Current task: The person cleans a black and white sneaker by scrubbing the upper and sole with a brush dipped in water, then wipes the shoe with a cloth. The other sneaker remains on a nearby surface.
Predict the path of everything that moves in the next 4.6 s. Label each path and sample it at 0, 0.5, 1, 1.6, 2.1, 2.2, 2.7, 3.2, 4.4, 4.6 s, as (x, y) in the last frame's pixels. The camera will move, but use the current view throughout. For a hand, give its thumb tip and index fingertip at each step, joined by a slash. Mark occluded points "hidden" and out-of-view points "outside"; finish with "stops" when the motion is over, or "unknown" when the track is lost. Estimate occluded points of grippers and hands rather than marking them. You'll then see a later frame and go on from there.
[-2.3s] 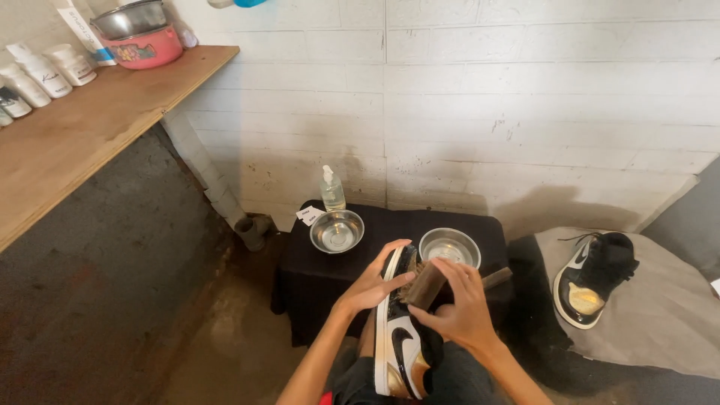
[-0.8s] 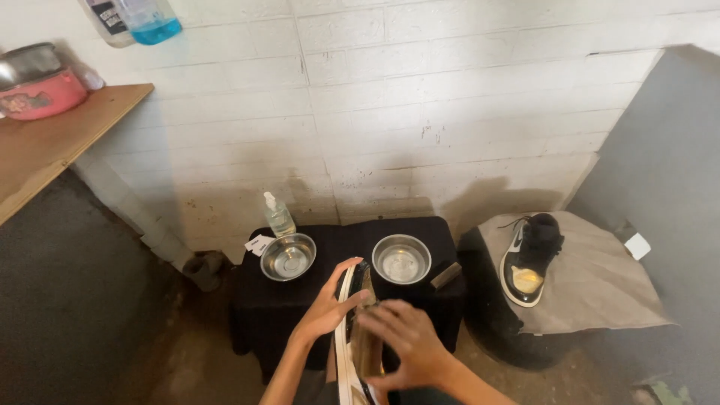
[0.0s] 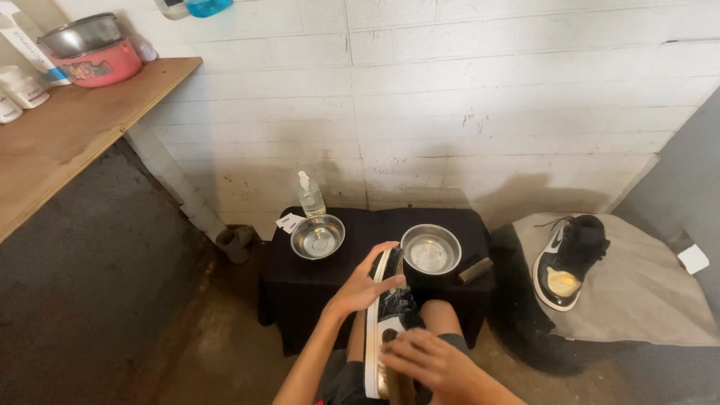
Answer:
wooden scrub brush: (399, 380) (392, 381) (409, 361) (423, 343) (398, 393) (401, 376) (397, 358) (407, 394) (424, 326) (414, 355)
right hand: outside/(380, 357) outside/(375, 356) (400, 388)/(410, 332) (418, 367)/(430, 313) outside/(380, 372) outside/(389, 351) (387, 386)/(389, 331) (405, 402)/(391, 376) (415, 352)/(427, 300) (404, 383)/(404, 325)

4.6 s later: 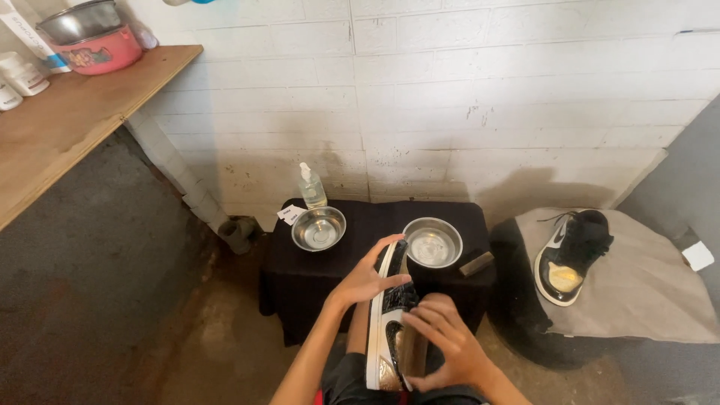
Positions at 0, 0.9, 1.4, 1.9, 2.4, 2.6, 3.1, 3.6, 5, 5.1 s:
black, white and gold sneaker: (389, 316) (393, 327) (397, 325) (399, 327) (395, 326) (398, 329) (394, 326) (400, 327) (394, 311) (394, 303)
wooden scrub brush: (413, 348) (416, 293) (434, 252) (440, 253) (428, 282) (425, 286) (422, 295) (434, 267) (482, 229) (486, 220)
left hand: (410, 276)/(405, 237) (410, 284)/(414, 244) (412, 308)/(418, 243) (420, 317)/(418, 246) (415, 317)/(410, 245) (417, 320)/(414, 246) (397, 311)/(409, 245) (405, 314)/(414, 247) (409, 315)/(402, 241) (410, 311)/(404, 240)
right hand: (402, 374)/(403, 318) (405, 315)/(428, 268) (422, 268)/(451, 225) (440, 249)/(443, 229) (440, 271)/(431, 270) (417, 298)/(440, 262) (414, 313)/(436, 274) (429, 279)/(453, 248) (474, 221)/(484, 223) (473, 217)/(492, 220)

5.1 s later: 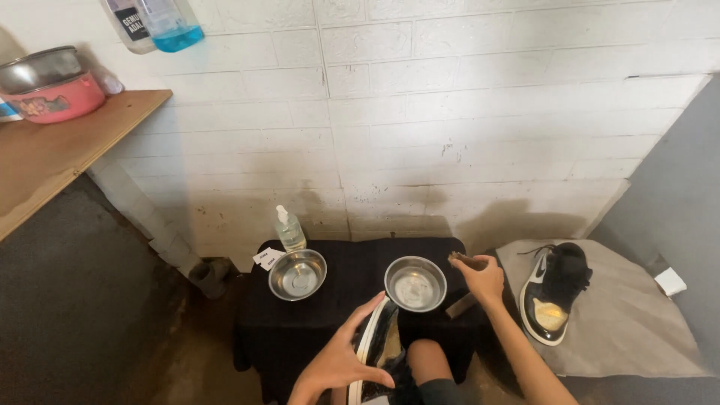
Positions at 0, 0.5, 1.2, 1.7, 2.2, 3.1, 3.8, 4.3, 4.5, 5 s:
black, white and gold sneaker: (377, 369) (375, 331) (365, 359) (368, 392) (358, 382) (362, 391) (357, 380) (361, 379) (358, 378) (366, 373)
wooden scrub brush: (467, 262) (450, 259) (447, 267) stops
grey cloth: hidden hidden hidden (468, 357) (400, 381) (398, 351) (383, 401) outside (382, 377) (383, 396)
left hand: (395, 379)/(385, 294) (376, 351)/(380, 295) (372, 359)/(363, 289) (378, 382)/(372, 295) (359, 368)/(367, 289) (374, 366)/(368, 291) (351, 340)/(357, 288) (364, 338)/(365, 286) (365, 335)/(366, 285) (369, 339)/(371, 286)
right hand: (454, 260)/(473, 260) (433, 260)/(455, 256) outside/(434, 393) (471, 367)/(484, 346) (358, 384)/(355, 351) (381, 345)/(386, 341) outside/(355, 373) outside/(355, 382) (366, 388)/(367, 348) (355, 403)/(350, 378)

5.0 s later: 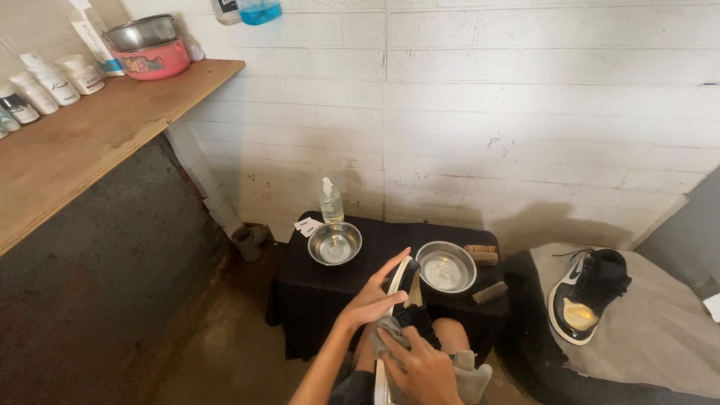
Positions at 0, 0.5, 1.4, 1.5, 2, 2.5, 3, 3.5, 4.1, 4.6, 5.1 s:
black, white and gold sneaker: (401, 324) (403, 324) (397, 333) (394, 330) (387, 330) (376, 335) (377, 343) (389, 346) (411, 360) (384, 379) (380, 360)
grey cloth: (411, 351) (414, 358) (436, 404) outside (428, 382) (454, 387) (419, 393) (439, 363) (447, 394) (421, 389) (415, 397)
left hand: (407, 294)/(412, 250) (414, 297)/(411, 249) (403, 284)/(392, 242) (396, 284)/(385, 243) (386, 283)/(376, 247) (353, 276)/(345, 265) (336, 288)/(335, 278) (362, 290)/(365, 266) (413, 314)/(409, 276) (401, 330)/(397, 306) (396, 309)/(394, 285)
right hand: (385, 353)/(382, 331) (382, 361)/(376, 346) outside/(384, 400) outside (402, 399)/(394, 372) (441, 392)/(452, 364) (432, 368)/(430, 374) (433, 366)/(432, 351) (429, 375)/(433, 351) (412, 385)/(417, 353) outside/(384, 380)

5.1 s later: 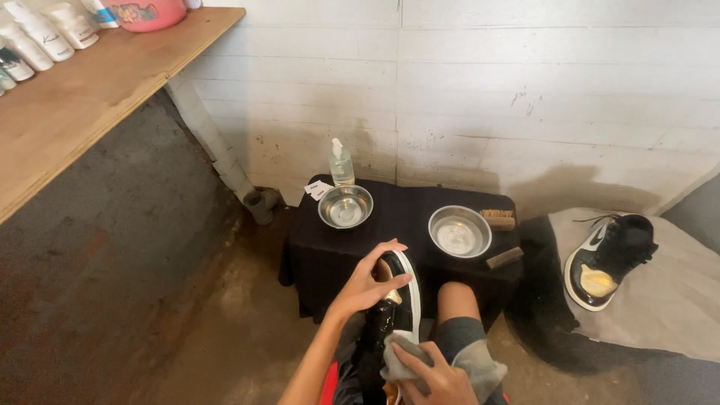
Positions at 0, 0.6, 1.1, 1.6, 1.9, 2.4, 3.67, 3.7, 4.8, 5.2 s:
black, white and gold sneaker: (391, 326) (386, 323) (392, 323) (391, 331) (400, 327) (411, 338) (441, 359) (443, 359) (393, 350) (393, 353)
grey cloth: (425, 361) (422, 368) (429, 367) (427, 330) (416, 365) (433, 335) (446, 294) (443, 291) (437, 352) (428, 316)
left hand: (409, 277)/(407, 253) (411, 272)/(414, 248) (417, 275)/(420, 250) (423, 276)/(425, 253) (418, 271)/(425, 258) (412, 267)/(438, 270) (470, 380)/(425, 271) (472, 379)/(428, 273) (418, 360)/(382, 258) (416, 333)/(390, 261)
right hand: (405, 376)/(395, 344) (398, 399)/(385, 368) (393, 400)/(385, 365) (418, 334)/(415, 306) (388, 384)/(381, 357) (420, 343)/(418, 319) (436, 284)/(443, 293) (435, 282)/(446, 293) (418, 353)/(423, 319) (418, 293)/(431, 272)

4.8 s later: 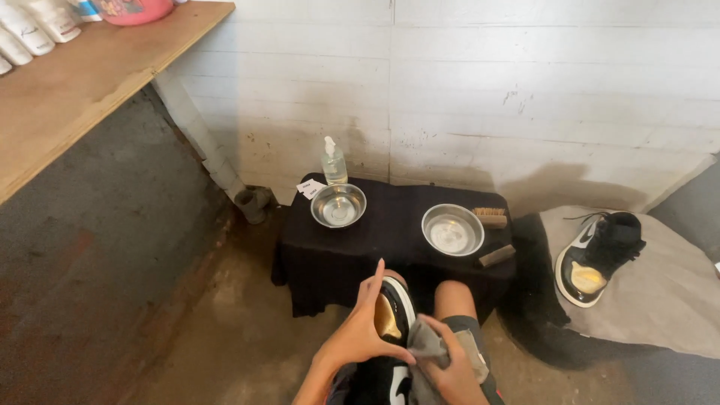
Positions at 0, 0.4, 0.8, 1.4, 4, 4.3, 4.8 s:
black, white and gold sneaker: (389, 351) (390, 354) (382, 357) (382, 356) (388, 308) (381, 301) (378, 303)
grey cloth: (433, 351) (423, 316) (419, 376) (406, 364) (430, 320) (433, 353) (405, 330)
left hand: (415, 361)/(377, 258) (413, 333)/(385, 261) (418, 334)/(383, 257) (415, 344)/(386, 260) (414, 281)/(387, 215) (404, 262)/(381, 197) (408, 261)/(383, 200)
right hand: (413, 353)/(419, 318) (414, 292)/(426, 271) (399, 392)/(430, 322) (409, 324)/(413, 351) (431, 319)/(429, 296) (396, 370)/(405, 371) (405, 334)/(397, 302)

